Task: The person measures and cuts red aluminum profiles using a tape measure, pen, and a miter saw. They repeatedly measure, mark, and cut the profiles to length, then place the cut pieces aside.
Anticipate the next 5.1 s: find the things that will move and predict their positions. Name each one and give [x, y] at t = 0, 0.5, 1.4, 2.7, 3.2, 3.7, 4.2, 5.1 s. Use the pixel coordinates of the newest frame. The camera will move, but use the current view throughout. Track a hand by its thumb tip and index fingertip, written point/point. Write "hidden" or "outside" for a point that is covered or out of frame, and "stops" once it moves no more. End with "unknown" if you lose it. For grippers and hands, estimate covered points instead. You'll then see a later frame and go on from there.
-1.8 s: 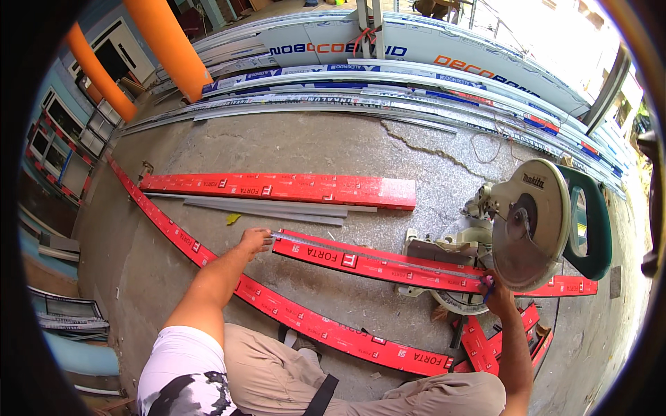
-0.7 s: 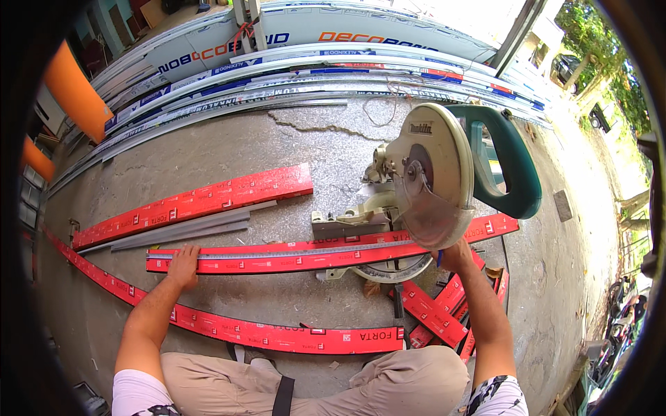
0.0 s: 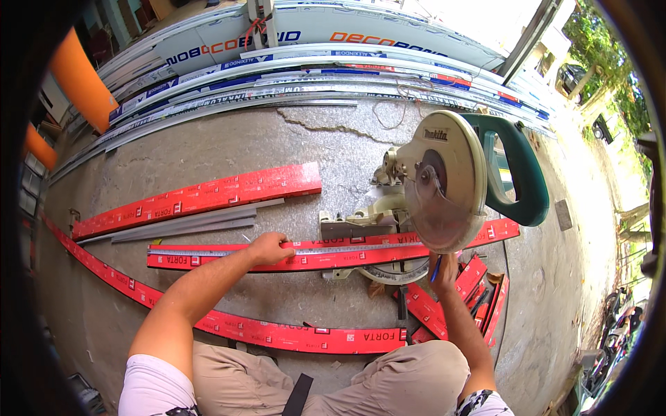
red aluminum profile: [338, 253] [338, 253] [338, 253] [338, 253] [339, 252] [356, 244] [364, 241] [364, 239]
pink tape measure: hidden hidden hidden [427, 279] [361, 311] [367, 314] stops
blue pen: [435, 270] [374, 257] [371, 253] [436, 289] [365, 326] [503, 301] [543, 139] [493, 293]
Makita miter saw with green handle: [441, 182] [441, 182] [441, 182] [441, 182] [441, 182] [441, 182] [441, 182] [427, 233]
left hand: [295, 253]/[285, 248] [296, 254]/[285, 250] [295, 254]/[285, 247] [270, 256]/[254, 254] [303, 265]/[293, 249] [323, 248]/[298, 244] [340, 245]/[312, 237] [340, 245]/[323, 235]
right hand: [428, 253]/[431, 246] [355, 255]/[355, 252] [353, 254]/[354, 252] [426, 283]/[428, 275] [350, 318]/[361, 306] [507, 271]/[505, 255] [521, 126]/[507, 150] [494, 263]/[475, 257]

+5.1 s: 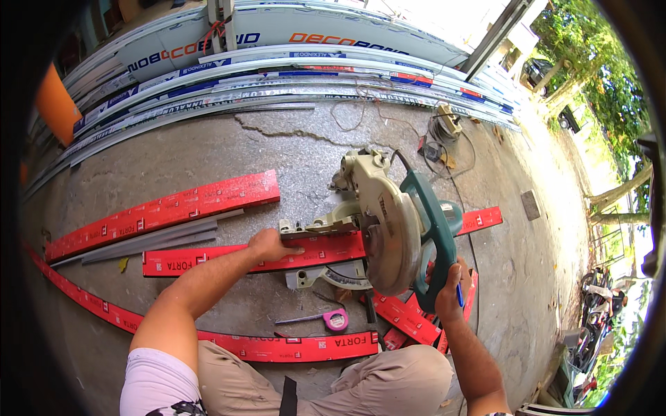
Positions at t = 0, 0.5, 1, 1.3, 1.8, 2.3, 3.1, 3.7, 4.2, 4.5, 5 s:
red aluminum profile: [325, 249] [332, 246] [346, 248] [355, 248] [353, 249] [491, 227] [427, 238] [320, 257] [285, 256] stops
short red aluminum profile piece: hidden hidden hidden hidden hidden [248, 260] [171, 274] [144, 282] stops
pink tape measure: [335, 320] [335, 320] [335, 320] [335, 320] [335, 320] [335, 320] [335, 320] [330, 317] [331, 312] [334, 301] [380, 264]
blue pen: [460, 294] [455, 295] [445, 299] [441, 299] [440, 295] [472, 270] [442, 252] [324, 317] [337, 320] [341, 308] [385, 271]
Makita miter saw with green handle: [389, 237] [388, 238] [386, 236] [386, 239] [386, 238] [394, 224] [400, 187] stops
left hand: [302, 253]/[285, 244] [301, 254]/[283, 244] [299, 249]/[277, 245] [298, 249]/[280, 245] [296, 247]/[275, 243] [278, 252]/[253, 252] [225, 259]/[218, 241] [241, 291]/[250, 253] [278, 315]/[280, 295] [251, 295]/[253, 290] [223, 269]/[223, 242]
right hand: [459, 266]/[439, 259] [452, 267]/[438, 260] [442, 274]/[433, 262] [438, 276]/[429, 264] [434, 277]/[429, 264] [458, 246]/[450, 233] [428, 243]/[427, 247] [318, 314]/[321, 299] [325, 320]/[327, 307] [329, 305]/[335, 292] [373, 263]/[377, 257]

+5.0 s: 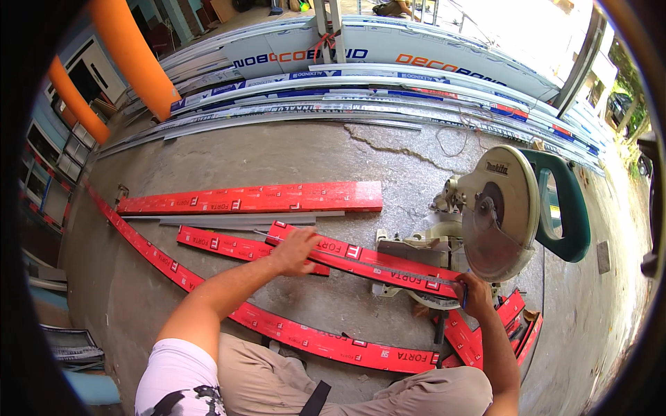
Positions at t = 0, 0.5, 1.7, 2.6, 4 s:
red aluminum profile: [364, 261] [368, 264] [337, 267] [344, 264] [319, 255]
pink tape measure: [461, 288] [467, 295] [470, 281] [442, 333] [418, 331]
blue pen: [464, 295] [471, 300] [466, 297] [443, 349] [590, 294]
left hand: [311, 262]/[319, 237] [324, 269]/[340, 241] [271, 270]/[282, 240] [331, 260]/[329, 248] [384, 260]/[364, 255]
right hand: [456, 286]/[460, 281] [463, 291]/[466, 289] [462, 285]/[466, 275] [431, 334]/[438, 328] [601, 244]/[600, 230]

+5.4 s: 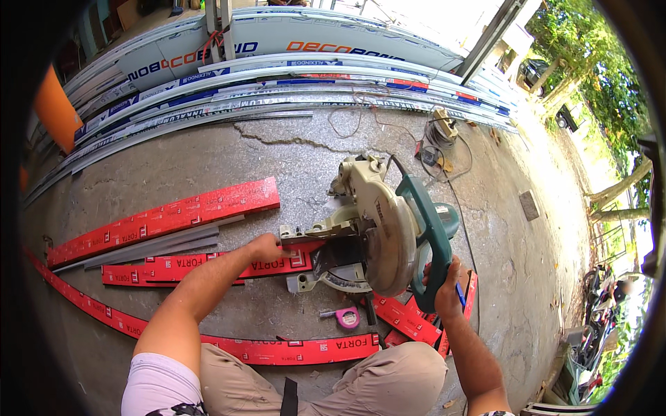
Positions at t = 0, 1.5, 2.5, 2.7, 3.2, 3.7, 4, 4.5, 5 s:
red aluminum profile: [234, 265] [248, 264] [183, 277] [177, 275] [180, 274] [142, 287] [128, 348] hidden hidden
short red aluminum profile piece: [130, 276] [130, 276] [130, 276] [130, 276] [137, 275] [105, 293] [101, 359] [138, 400] hidden
long red aluminum profile: [208, 346] [208, 346] [208, 346] [208, 346] [208, 346] [208, 346] [208, 346] [208, 346] [206, 317]
blue pen: [460, 294] [442, 302] [509, 199] [512, 202] [522, 237] [511, 253] [454, 295] [438, 300] [423, 304]
Makita miter saw with green handle: [387, 237] [379, 239] [396, 203] [396, 202] stops
left hand: [296, 257]/[281, 255] [285, 256]/[277, 253] [196, 275]/[181, 270] [187, 283]/[176, 259] [188, 287]/[191, 263] [149, 309]/[148, 275] [137, 368]/[123, 337] [188, 399]/[179, 382] [173, 325]/[156, 288]
right hand: [458, 263]/[434, 257] [439, 275]/[427, 261] [484, 168]/[473, 165] [490, 171]/[482, 167] [508, 193]/[496, 184] [505, 213]/[498, 195] [453, 269]/[450, 261] [377, 333]/[384, 323] [408, 291]/[412, 286]

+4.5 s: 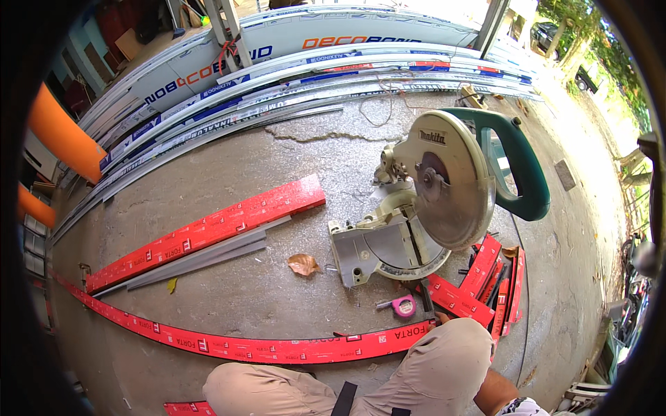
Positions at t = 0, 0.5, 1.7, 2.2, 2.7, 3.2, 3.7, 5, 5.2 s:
long red aluminum profile: [219, 346] [258, 318] [276, 269] [276, 269] [276, 269] [276, 269] [276, 269] [276, 269] [261, 276]
blue tape measure: hidden hidden [377, 321] [360, 302] [248, 273] [260, 274] [221, 285] stops
blue pen: [490, 280] [476, 285] [398, 311] [391, 304] [504, 240] [478, 234] [415, 254] [356, 249] [341, 274]
left hand: [242, 403]/[232, 388] [226, 333]/[206, 299] [361, 321]/[355, 308] [367, 304]/[364, 302] [263, 277]/[261, 275] [273, 278]/[265, 277] [236, 288]/[224, 288] stops
right hand: [432, 319]/[439, 309] [461, 274]/[464, 268] [382, 310]/[376, 309] [372, 300]/[370, 308] [498, 229]/[495, 236] [473, 226]/[470, 234] [394, 257]/[392, 256] [339, 262]/[337, 258] [332, 279]/[325, 253]

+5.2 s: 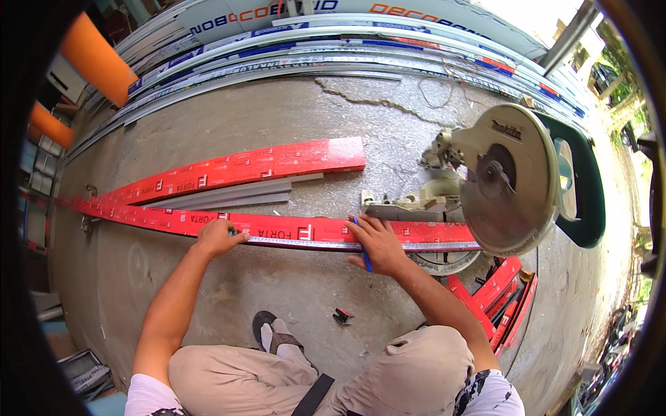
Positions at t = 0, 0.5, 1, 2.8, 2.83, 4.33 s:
long red aluminum profile: [273, 230] [294, 229] [303, 227] stops
blue tape measure: [231, 232] [247, 240] [260, 237] [261, 239] [262, 241] [263, 291]
blue pen: [363, 250] [410, 251] hidden hidden hidden [592, 270]
left hand: [246, 239]/[232, 235] [259, 243]/[246, 240] [271, 240]/[258, 237] [271, 245]/[260, 242] [273, 249]/[263, 247] [307, 271]/[308, 245]
right hand: [352, 252]/[352, 223] [401, 258]/[400, 227] [461, 244]/[462, 225] [459, 234]/[457, 228] [468, 234]/[465, 229] [596, 234]/[585, 218]

